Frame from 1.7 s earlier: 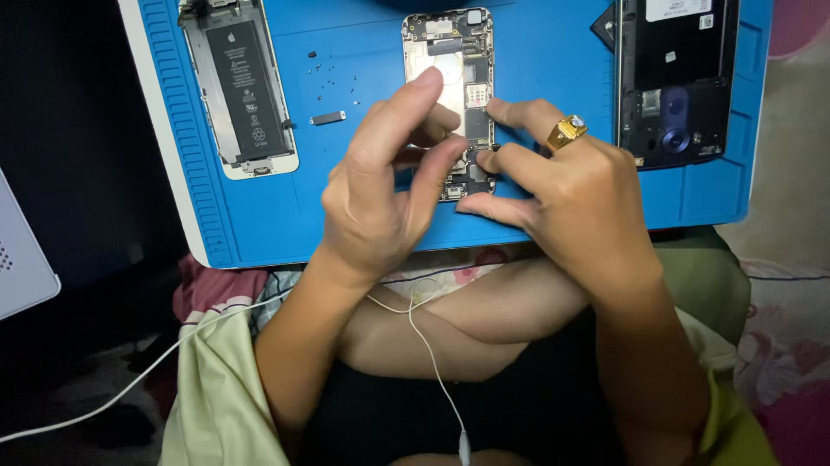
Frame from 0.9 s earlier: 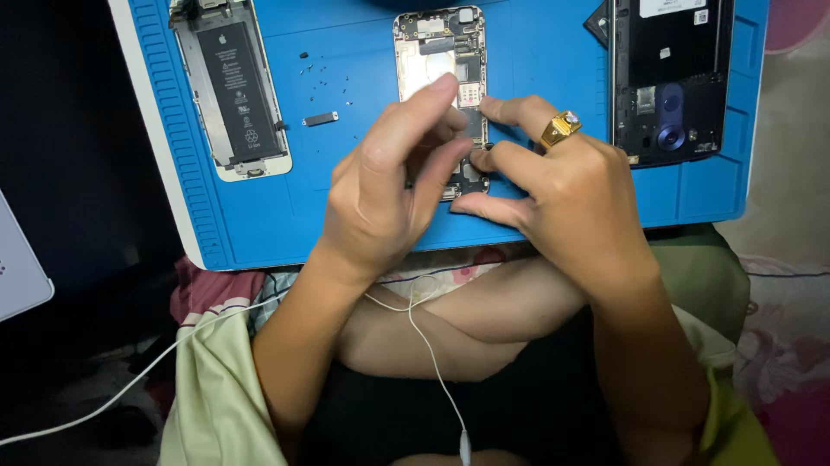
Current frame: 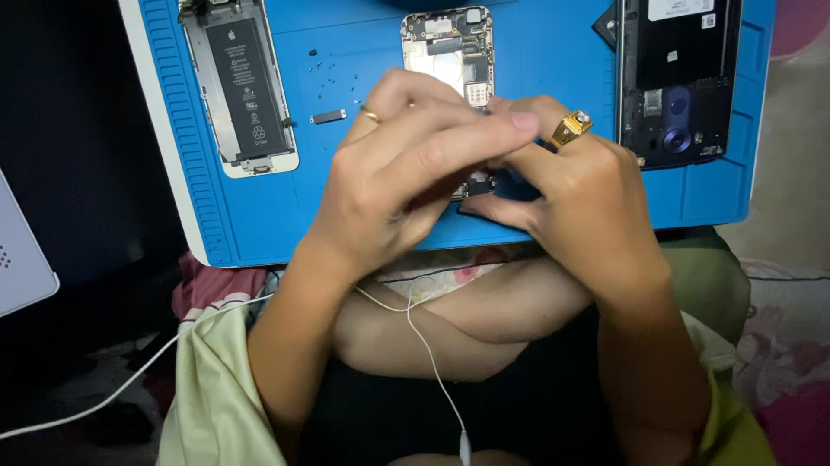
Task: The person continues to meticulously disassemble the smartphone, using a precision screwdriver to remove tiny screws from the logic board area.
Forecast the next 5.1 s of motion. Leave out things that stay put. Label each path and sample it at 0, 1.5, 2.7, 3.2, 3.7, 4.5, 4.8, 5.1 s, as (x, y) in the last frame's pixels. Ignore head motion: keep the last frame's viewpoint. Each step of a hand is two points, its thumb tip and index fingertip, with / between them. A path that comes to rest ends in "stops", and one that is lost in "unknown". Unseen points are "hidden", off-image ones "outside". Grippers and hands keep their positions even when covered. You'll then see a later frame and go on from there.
gold precision screwdriver: hidden hidden (298, 67) (357, 100) (399, 114) (410, 126) (414, 131) (424, 143)
left hand: (481, 155)/(519, 121) (496, 159)/(518, 122) (317, 71)/(253, 2) (372, 112)/(287, 23) (414, 134)/(351, 44) (425, 144)/(369, 64) (427, 152)/(374, 78) (437, 163)/(391, 102)
right hand: (468, 194)/(491, 143) (494, 192)/(486, 132) (458, 186)/(488, 161) (450, 168)/(464, 151) (450, 167)/(467, 165) (452, 165)/(472, 165) (454, 162)/(477, 166) (458, 159)/(478, 164)

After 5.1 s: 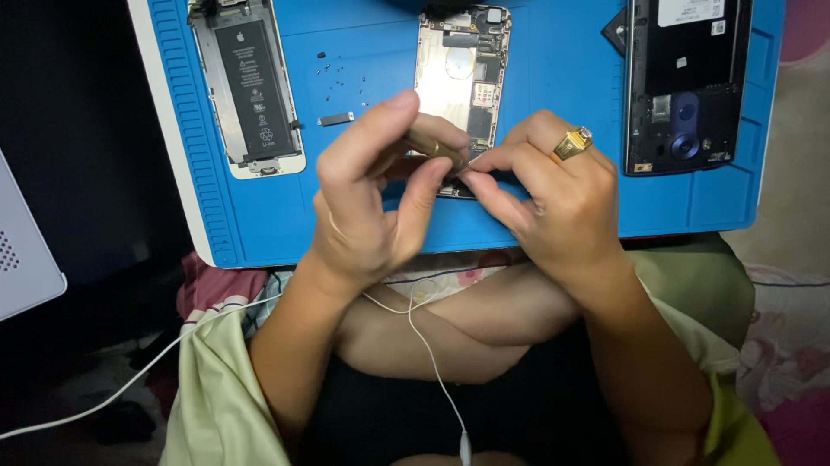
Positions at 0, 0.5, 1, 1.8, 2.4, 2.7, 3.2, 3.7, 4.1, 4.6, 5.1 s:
gold precision screwdriver: (432, 146) (415, 151) (425, 151) hidden hidden hidden hidden (261, 53) (271, 50) (284, 67) (391, 120)
left hand: (444, 167)/(400, 105) (434, 166)/(389, 126) (439, 161)/(410, 125) (452, 162)/(469, 158) (454, 163)/(474, 148) (465, 163)/(474, 146) (457, 161)/(477, 128) (271, 52)/outside (285, 54)/outside (302, 63)/outside (411, 132)/(336, 56)
right hand: (464, 162)/(484, 167) (446, 190)/(467, 165) (444, 187)/(468, 173) (448, 178)/(486, 173) (459, 182)/(490, 151) (539, 142)/(488, 139) (523, 142)/(496, 140) (505, 142)/(501, 156) (504, 148)/(502, 159) (484, 154)/(486, 148) (466, 161)/(480, 149)

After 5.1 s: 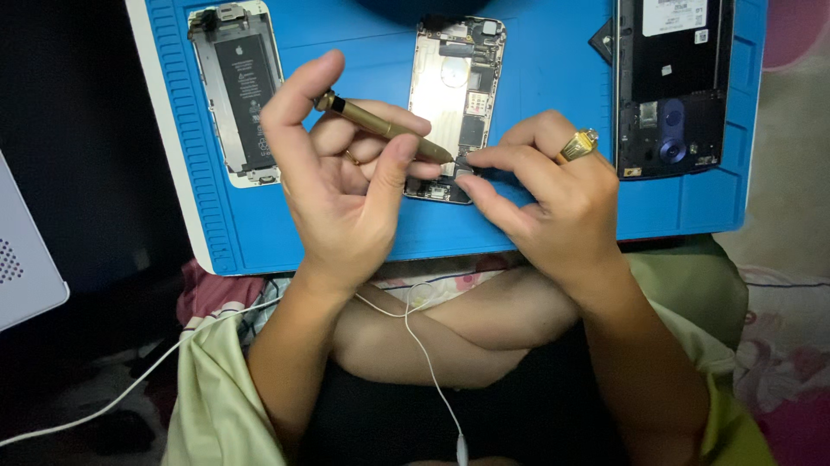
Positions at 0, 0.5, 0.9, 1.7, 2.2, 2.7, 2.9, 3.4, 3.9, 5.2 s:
gold precision screwdriver: (386, 129) (393, 131) (401, 134) (447, 136) hidden hidden hidden hidden hidden hidden
open silver phone chassis with logic board: (454, 110) (454, 110) (456, 110) (457, 111) (456, 86) (455, 94) (458, 78) (455, 87) (456, 83) (453, 102)
left hand: (407, 140)/(333, 69) (416, 141)/(345, 69) (420, 144)/(351, 73) (467, 151)/(428, 103) (492, 156)/(533, 131) (480, 140)/(538, 127) (494, 138)/(537, 129) (489, 157)/(525, 134) (507, 162)/(530, 129) (483, 158)/(539, 148)
right hand: (461, 168)/(474, 156) (465, 163)/(481, 167) (453, 174)/(480, 150) (493, 149)/(490, 158) (511, 153)/(520, 167) (500, 148)/(525, 168) (509, 151)/(528, 175) (514, 154)/(517, 168) (520, 159)/(527, 173) (513, 162)/(501, 151)

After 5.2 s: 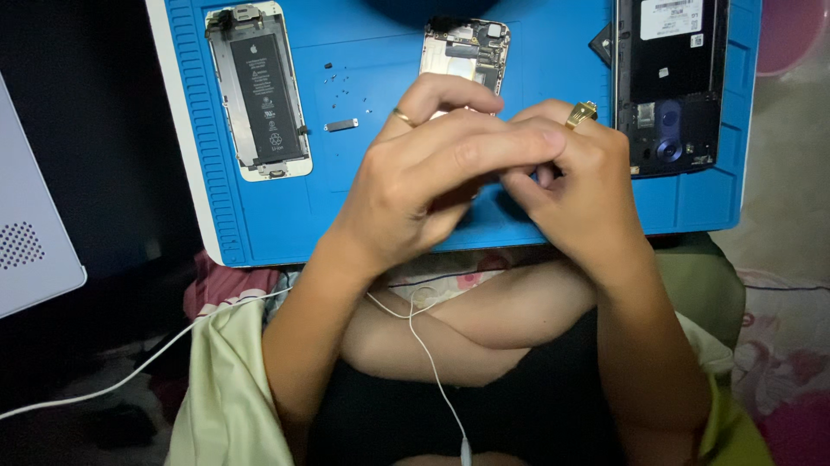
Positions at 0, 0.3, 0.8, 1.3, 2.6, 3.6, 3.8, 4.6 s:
left hand: (488, 150)/(543, 139) (506, 153)/(542, 127) (470, 148)/(542, 133) (485, 145)/(552, 143) (511, 153)/(546, 127) (480, 150)/(540, 126) (488, 136)/(539, 113) (488, 133)/(541, 121)
right hand: (517, 157)/(505, 147) (520, 155)/(514, 150) (524, 150)/(513, 144) (525, 155)/(508, 154) (522, 159)/(526, 167) (522, 153)/(539, 171) (523, 150)/(536, 168) (524, 152)/(545, 171)

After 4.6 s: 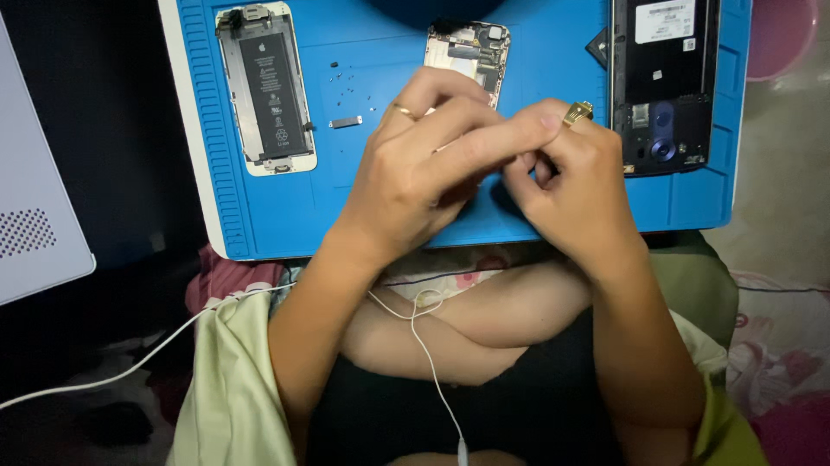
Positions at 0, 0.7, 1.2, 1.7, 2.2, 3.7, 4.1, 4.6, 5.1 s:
gold precision screwdriver: hidden (436, 121) (419, 106) (417, 107) (416, 107) (439, 131) (444, 135) (437, 155) (433, 150)
open silver phone chassis with logic board: (463, 91) (462, 110) stops
left hand: (490, 131)/(541, 119) (453, 121)/(449, 65) (414, 134)/(458, 139) (412, 138)/(457, 125) (419, 137)/(460, 123) (429, 168)/(466, 146) (443, 162)/(466, 148) (442, 181)/(461, 152) (435, 169)/(463, 146)
right hand: (523, 152)/(543, 171) (508, 168)/(490, 152) (471, 195)/(474, 161) (467, 186)/(475, 152) (462, 196)/(475, 151) (472, 219)/(473, 168) (475, 223)/(472, 174) (476, 236)/(469, 172) (472, 233)/(475, 169)

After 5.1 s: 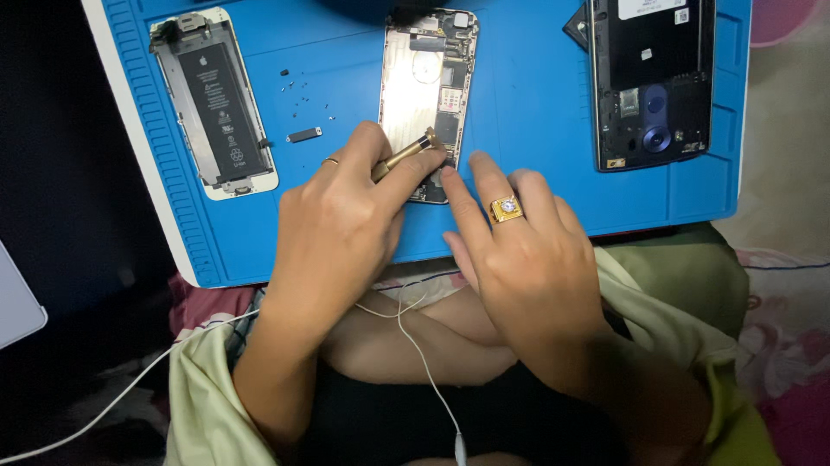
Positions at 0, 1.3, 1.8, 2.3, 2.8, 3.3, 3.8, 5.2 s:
gold precision screwdriver: (402, 155) (352, 90) (216, 104) (175, 118) (229, 101) (268, 98) (366, 143) (273, 118)
small rectangular metal phone part: (303, 135) (303, 135) (303, 135) (303, 135) (308, 134) (343, 140) (413, 178) (401, 180)
left hand: (406, 176)/(434, 148) (340, 137)/(378, 110) (240, 122)/(123, 48) (124, 98)/(31, 48) (296, 133)/(280, 119) (337, 142)/(320, 138) (403, 175)/(376, 178) (333, 128)/(343, 118)
right hand: (455, 239)/(450, 171) (450, 202)/(452, 157) (440, 195)/(453, 156) (451, 197)/(462, 153) (450, 192)/(470, 154) (411, 208)/(442, 158) (413, 195)/(438, 160) (409, 169)/(426, 175)

